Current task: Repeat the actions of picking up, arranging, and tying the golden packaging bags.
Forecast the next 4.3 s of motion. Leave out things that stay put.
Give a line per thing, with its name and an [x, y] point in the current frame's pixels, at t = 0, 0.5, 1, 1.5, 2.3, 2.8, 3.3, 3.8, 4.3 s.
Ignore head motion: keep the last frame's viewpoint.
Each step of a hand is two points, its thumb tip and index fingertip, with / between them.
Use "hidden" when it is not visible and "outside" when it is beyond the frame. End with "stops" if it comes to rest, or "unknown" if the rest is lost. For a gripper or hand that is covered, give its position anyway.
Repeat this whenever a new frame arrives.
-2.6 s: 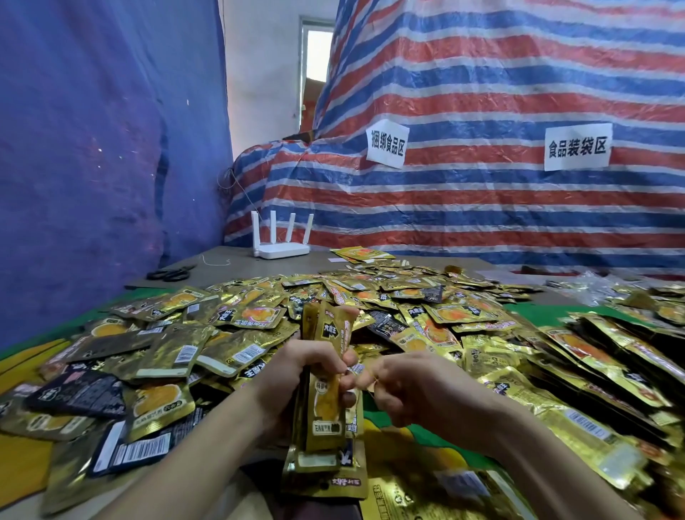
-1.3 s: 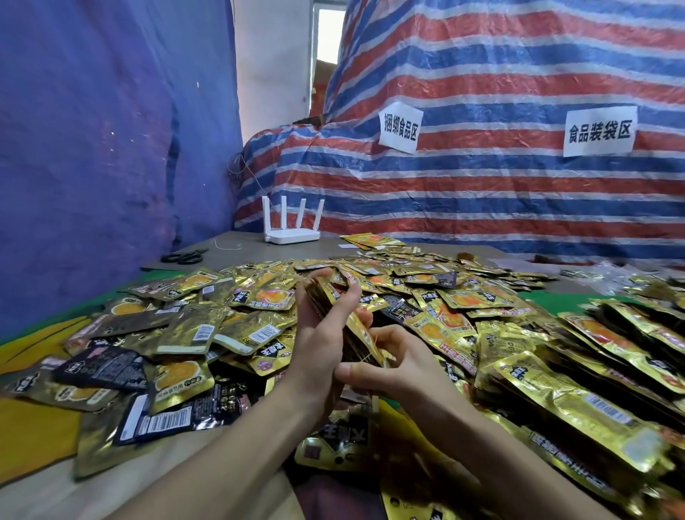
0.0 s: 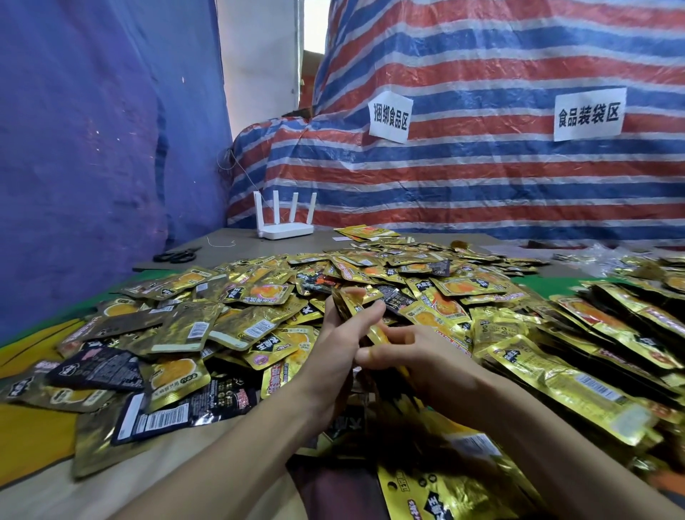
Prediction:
bundle of golden packaging bags: [369, 332] [371, 332] [364, 331] [466, 295] [575, 328] [589, 352] stops
bundle of golden packaging bags: hidden hidden hidden hidden hidden hidden hidden [304, 340] [338, 307]
left hand: [386, 302]/[381, 294] [373, 291]/[364, 290] [377, 278]/[352, 280] [409, 320]/[383, 272] [430, 349]/[423, 319] [354, 330]/[297, 281] [330, 345]/[258, 308] [288, 298]/[288, 311] [328, 273]/[331, 292]
right hand: [356, 365]/[347, 361] [370, 315]/[354, 337] [343, 395]/[345, 317] [424, 338]/[461, 281] [519, 334]/[558, 304] [386, 369]/[377, 285] [385, 358]/[404, 324] [395, 315]/[401, 331] [394, 277]/[394, 285]

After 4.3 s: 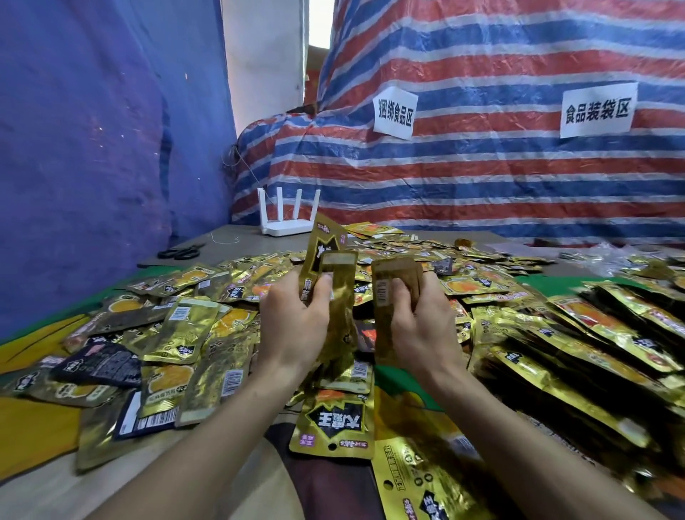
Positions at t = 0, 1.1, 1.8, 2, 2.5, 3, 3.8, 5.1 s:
bundle of golden packaging bags: [337, 306] [371, 304] [381, 310] [382, 311] [389, 297] [384, 315] [388, 322] [377, 310]
left hand: [328, 271]/[331, 290] [373, 311]/[372, 287] [400, 314]/[378, 291] [384, 378]/[372, 299] [409, 371]/[372, 263] [396, 381]/[356, 274] [376, 356]/[376, 302] [416, 328]/[397, 285]
right hand: [394, 276]/[394, 284] [371, 284]/[349, 298] [351, 312]/[339, 307] [357, 323]/[348, 316] [383, 298]/[369, 281] [356, 325]/[364, 282] [345, 334]/[354, 307] [386, 267]/[370, 268]

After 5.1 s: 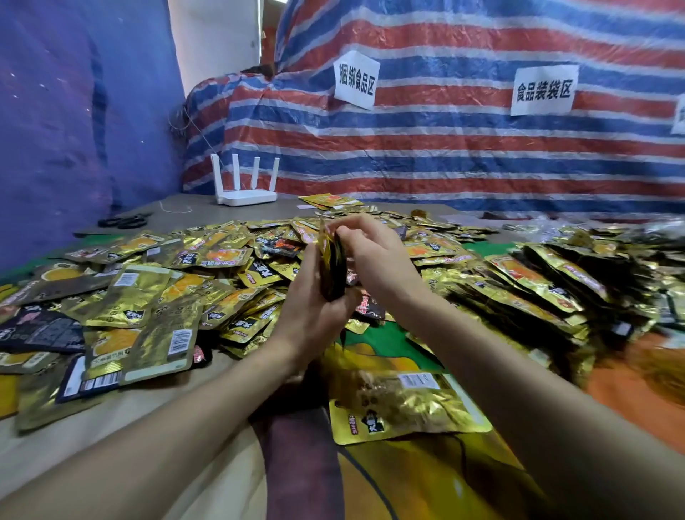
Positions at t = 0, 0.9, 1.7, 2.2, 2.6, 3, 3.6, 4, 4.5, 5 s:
bundle of golden packaging bags: [332, 268] [601, 301] [479, 268] [350, 288] [305, 294] [319, 300] [332, 304] [323, 303] [296, 284] [286, 261]
yellow rubber band: hidden hidden [664, 296] [375, 266] [347, 278] [356, 279] [383, 272] [363, 281] [348, 292] [334, 287]
left hand: [367, 282]/[351, 244] [568, 353]/[597, 288] [503, 319]/[488, 266] [376, 302]/[381, 299] [334, 298]/[345, 275] [338, 307]/[363, 277] [354, 313]/[367, 303] [353, 317]/[352, 309] [326, 277]/[320, 268] [311, 246]/[295, 235]
right hand: [340, 227]/[325, 228] outside [663, 283]/outside [374, 254]/[386, 265] [352, 274]/[356, 284] [375, 268]/[366, 281] [379, 263]/[366, 244] [368, 277]/[356, 265] [352, 299]/[348, 272] [318, 312]/[325, 274]

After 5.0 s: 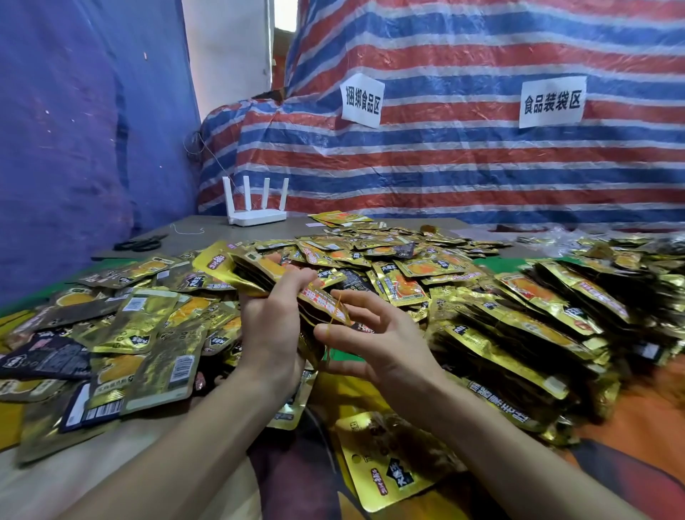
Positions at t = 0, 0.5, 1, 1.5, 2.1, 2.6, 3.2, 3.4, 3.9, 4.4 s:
bundle of golden packaging bags: [284, 287] [281, 287] [321, 309] [311, 305] [330, 288] [383, 308] [538, 294] stops
yellow rubber band: [335, 311] [323, 321] hidden hidden hidden hidden hidden hidden hidden hidden
left hand: [311, 270]/[296, 258] [299, 257]/[310, 265] [336, 298]/[354, 300] [343, 291]/[335, 278] [381, 276]/[283, 208] [386, 259]/[383, 275] [395, 322]/[397, 321] [383, 317]/[388, 316] [319, 300]/[297, 273] [318, 347]/[252, 297]
right hand: [317, 338]/[326, 298] [301, 344]/[315, 299] [325, 336]/[342, 286] [316, 384]/[328, 294] [346, 355]/[334, 259] [394, 365]/[386, 293] [509, 312]/[518, 279] [510, 295]/[518, 266] [364, 300]/[374, 246] [318, 348]/[334, 307]

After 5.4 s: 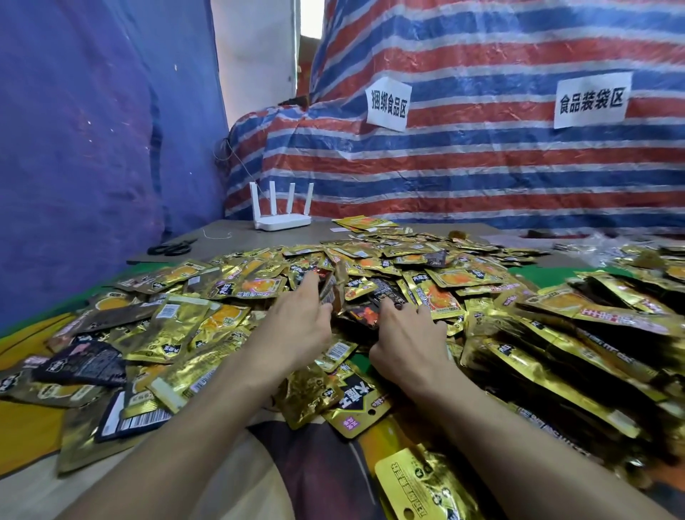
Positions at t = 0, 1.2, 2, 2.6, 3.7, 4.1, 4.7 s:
bundle of golden and black packaging bags: [332, 316] [330, 309] [345, 308] [350, 311] [369, 309] [463, 311] [585, 351]
left hand: [332, 297]/[324, 296] [331, 305]/[329, 274] [377, 309]/[338, 263] [369, 331]/[352, 249] [392, 332]/[388, 258] [486, 353]/[502, 252] [597, 400]/[651, 287]
right hand: [384, 336]/[385, 314] [341, 302]/[332, 300] [363, 293]/[327, 292] [324, 308]/[327, 273] [393, 332]/[387, 325] [583, 341]/[590, 365] outside

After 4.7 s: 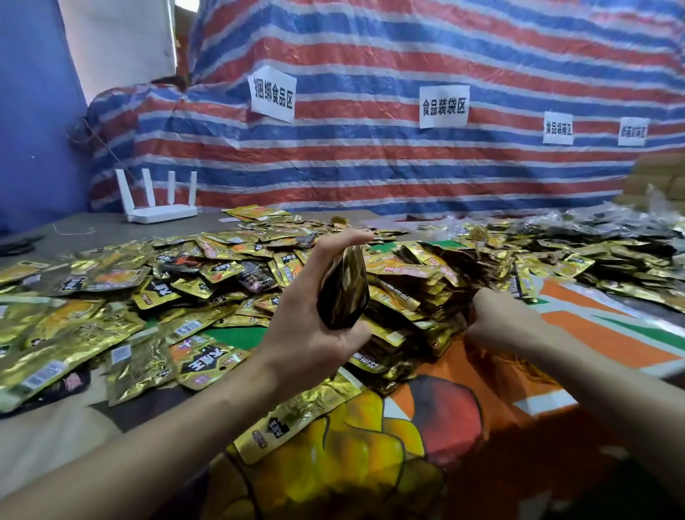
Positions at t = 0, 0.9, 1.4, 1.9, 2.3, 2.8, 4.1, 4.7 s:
bundle of golden and black packaging bags: [344, 287] [322, 289] [347, 284] [332, 286] [297, 301] [284, 315] [276, 317] [186, 304]
yellow rubber band: hidden hidden hidden [478, 268] [373, 276] [336, 297] [324, 295] [224, 276]
left hand: [356, 320]/[372, 240] [337, 322]/[350, 241] [362, 318]/[378, 234] [356, 305]/[367, 222] [327, 314]/[330, 232] [312, 321]/[321, 251] [304, 324]/[317, 256] [211, 299]/[223, 260]
right hand: [465, 327]/[478, 322] [494, 328]/[496, 325] [506, 325]/[508, 320] [482, 259]/[485, 267] [371, 265]/[379, 277] [339, 294]/[341, 297] [332, 275]/[336, 269] [242, 259]/[244, 272]

